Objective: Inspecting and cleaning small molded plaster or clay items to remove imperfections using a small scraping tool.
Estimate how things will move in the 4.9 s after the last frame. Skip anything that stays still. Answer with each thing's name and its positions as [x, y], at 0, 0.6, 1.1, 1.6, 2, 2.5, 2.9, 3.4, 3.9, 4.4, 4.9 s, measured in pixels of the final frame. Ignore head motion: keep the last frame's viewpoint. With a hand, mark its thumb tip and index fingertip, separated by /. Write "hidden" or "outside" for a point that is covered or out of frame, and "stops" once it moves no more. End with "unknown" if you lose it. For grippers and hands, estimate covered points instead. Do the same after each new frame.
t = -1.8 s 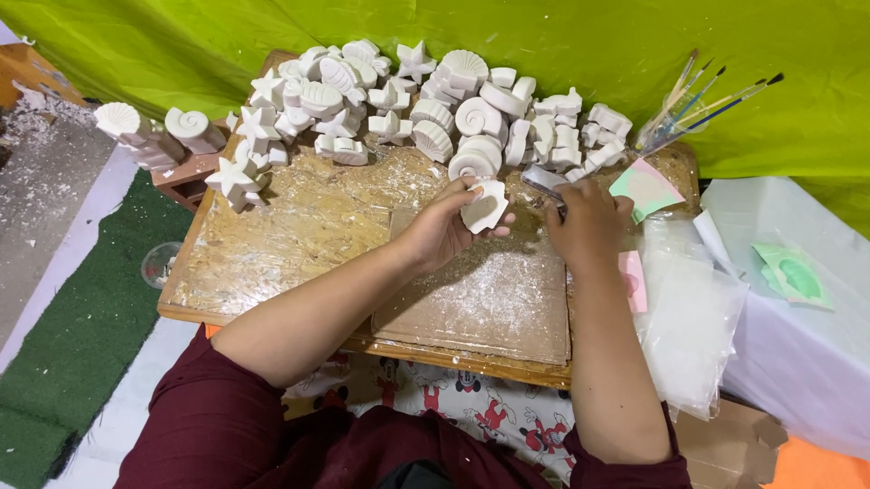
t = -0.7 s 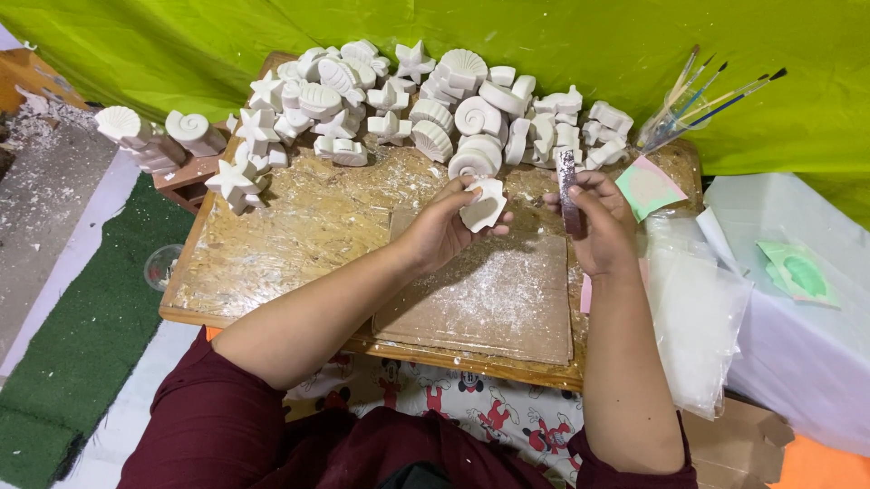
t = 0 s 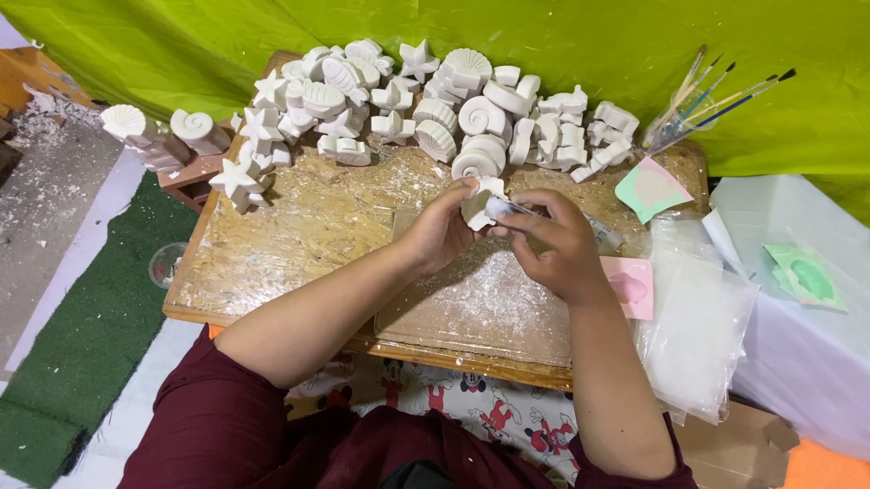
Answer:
white plaster scallop shell: [481, 202] [480, 201] [481, 202] [483, 204] [481, 203] [482, 206] [483, 208] [487, 216] stops
left hand: [474, 189]/[487, 184] [472, 181]/[486, 180] [476, 183]/[486, 181] [477, 188]/[483, 185] [475, 185]/[482, 185] [476, 187]/[487, 185] [478, 190]/[495, 186] [487, 196]/[502, 197] [483, 197]/[498, 197] [482, 195]/[499, 198] [488, 199]/[507, 205]
right hand: [515, 226]/[499, 220] [533, 222]/[512, 216] [532, 220]/[512, 213] [534, 218]/[512, 211] [527, 223]/[505, 218] [528, 225]/[510, 220] [528, 227]/[507, 224] [525, 230]/[511, 230] [529, 225]/[514, 226] stops

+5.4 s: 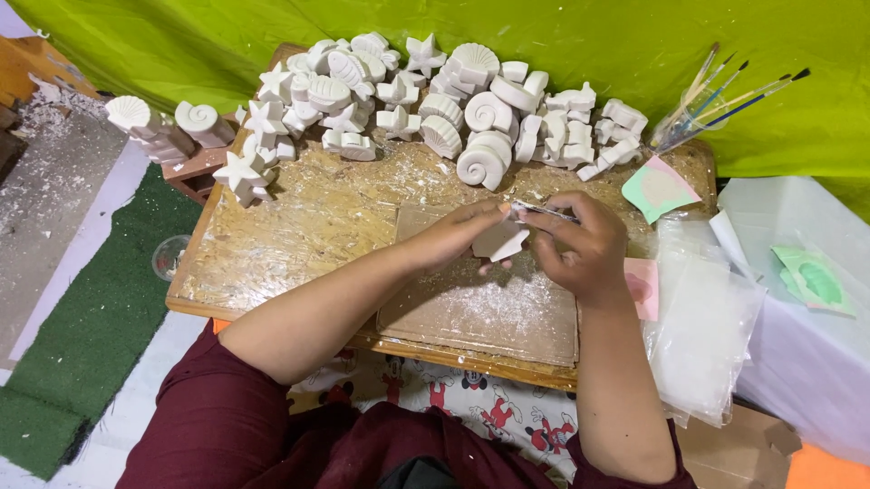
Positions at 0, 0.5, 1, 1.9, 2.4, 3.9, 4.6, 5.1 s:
white plaster scallop shell: [500, 239] [498, 242] [497, 238] [497, 210] stops
folded sandpaper scraping strip: [542, 211] [536, 217] [537, 215] [546, 194] [521, 199] [532, 190] [514, 203] [513, 207]
left hand: [503, 208]/[522, 223] [500, 205]/[519, 224] [504, 202]/[514, 217] [482, 188]/[512, 184] [479, 199]/[493, 190] [465, 168]/[507, 190] [466, 169]/[505, 193] [470, 176]/[505, 196]
right hand: [546, 225]/[525, 218] [535, 232]/[523, 227] [542, 229]/[526, 227] [548, 213]/[531, 198] [525, 216]/[507, 201] [538, 209]/[521, 196] [517, 218]/[499, 205] [516, 222]/[496, 211]

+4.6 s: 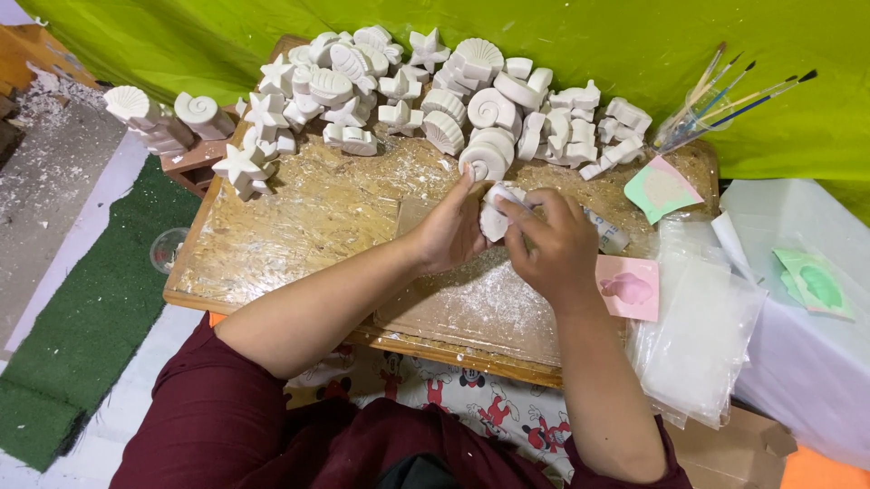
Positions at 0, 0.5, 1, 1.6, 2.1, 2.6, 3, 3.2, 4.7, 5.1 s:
folded sandpaper scraping strip: [517, 201] [516, 205] [522, 200] [515, 212] [515, 214] [517, 207] [539, 191] [526, 202] [577, 185] [547, 190]
left hand: [469, 166]/[508, 191] [473, 172]/[507, 194] [473, 161]/[516, 189] [472, 167]/[515, 197] [470, 169]/[514, 198] [468, 163]/[517, 192] [462, 156]/[513, 189] [461, 161]/[511, 192] [491, 179]/[520, 173] [485, 167]/[517, 168]
right hand: [519, 216]/[501, 203] [518, 219]/[498, 208] [526, 214]/[511, 210] [517, 223]/[493, 214] [517, 225]/[493, 217] [518, 220]/[499, 208] [545, 208]/[526, 194] [527, 215]/[506, 204] [581, 198]/[567, 177] [550, 211]/[531, 198]

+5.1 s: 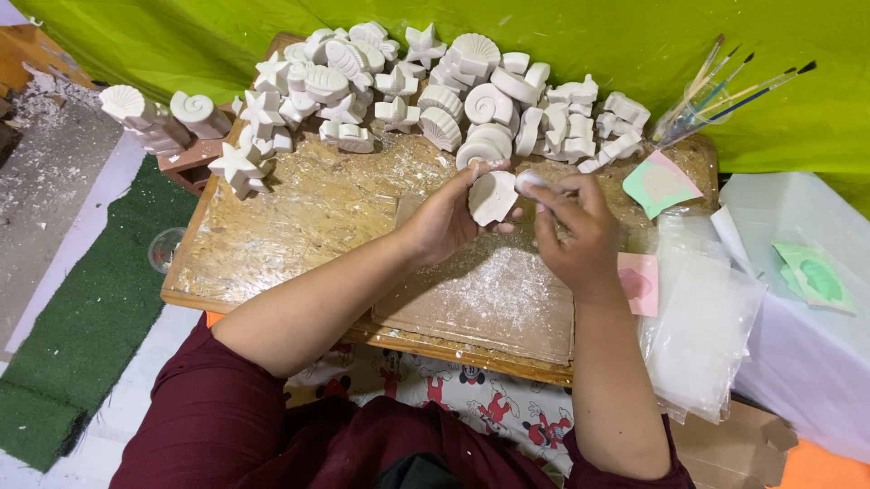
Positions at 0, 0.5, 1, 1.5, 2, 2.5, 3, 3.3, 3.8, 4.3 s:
folded sandpaper scraping strip: [544, 185] [534, 189] [535, 189] [531, 192] [527, 190] [524, 194] [526, 193] [524, 196] [526, 194] [534, 193]
left hand: [482, 162]/[514, 164] [480, 166]/[514, 171] [481, 169]/[515, 179] [476, 164]/[510, 172] [477, 164]/[510, 173] [469, 154]/[500, 168] [463, 154]/[498, 161] [469, 154]/[501, 165] [465, 159]/[493, 173] [466, 169]/[497, 174]
right hand: [547, 207]/[528, 193] [540, 206]/[520, 193] [540, 205]/[520, 192] [536, 206]/[517, 196] [534, 209]/[514, 196] [532, 210]/[511, 198] [531, 210]/[511, 201] [531, 212]/[508, 204] [532, 212]/[511, 202] [537, 210]/[519, 199]

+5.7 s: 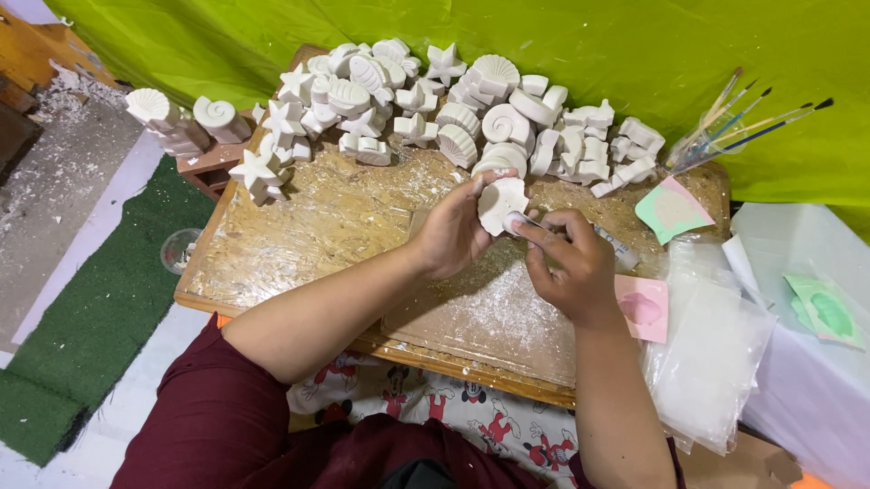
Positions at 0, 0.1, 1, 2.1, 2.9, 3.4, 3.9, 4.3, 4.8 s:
white plaster scallop shell: [502, 205] [502, 203] [503, 202] [505, 205] [511, 209] [515, 224] stops
folded sandpaper scraping strip: [530, 224] [532, 221] [515, 231] [513, 237] [511, 228] [512, 232] [525, 232] [521, 225] [522, 222]
left hand: [477, 179]/[514, 170] [474, 178]/[512, 171] [466, 175]/[508, 171] [463, 173]/[512, 179] [466, 175]/[515, 185] [474, 189]/[513, 199] [480, 191]/[522, 206] [482, 184]/[529, 202] [475, 177]/[525, 197]
right hand: [540, 238]/[518, 229] [541, 237]/[518, 224] [523, 246]/[499, 234] [523, 248]/[498, 241] [517, 245]/[497, 233] [523, 245]/[501, 235] [531, 241]/[510, 231] stops

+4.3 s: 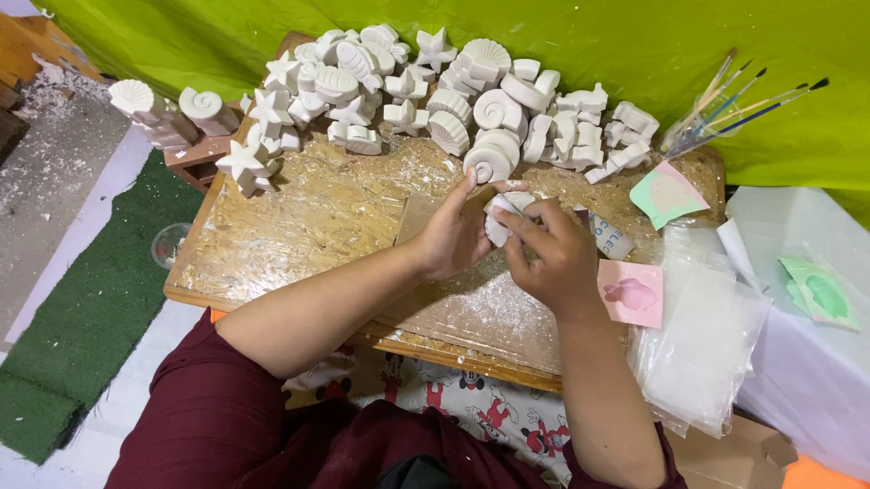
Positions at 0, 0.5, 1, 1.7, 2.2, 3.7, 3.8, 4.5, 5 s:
white plaster scallop shell: [508, 216] [505, 211] [500, 200] [494, 194] [493, 191] [496, 198] [495, 200] [498, 210] [499, 216]
folded sandpaper scraping strip: [513, 211] [513, 208] [508, 219] [517, 211] [506, 218] [523, 214] [534, 203] stops
left hand: [473, 170]/[521, 188] [465, 162]/[517, 182] [451, 163]/[508, 176] [438, 159]/[502, 167] [440, 160]/[498, 168] [454, 157]/[505, 167] [456, 158]/[509, 169] [475, 166]/[517, 179] [483, 173]/[521, 188]
right hand: [519, 228]/[498, 216] [519, 226]/[500, 213] [518, 232]/[497, 224] [525, 229]/[503, 219] [518, 234]/[494, 227] [531, 231]/[509, 223] [543, 221]/[521, 211] stops

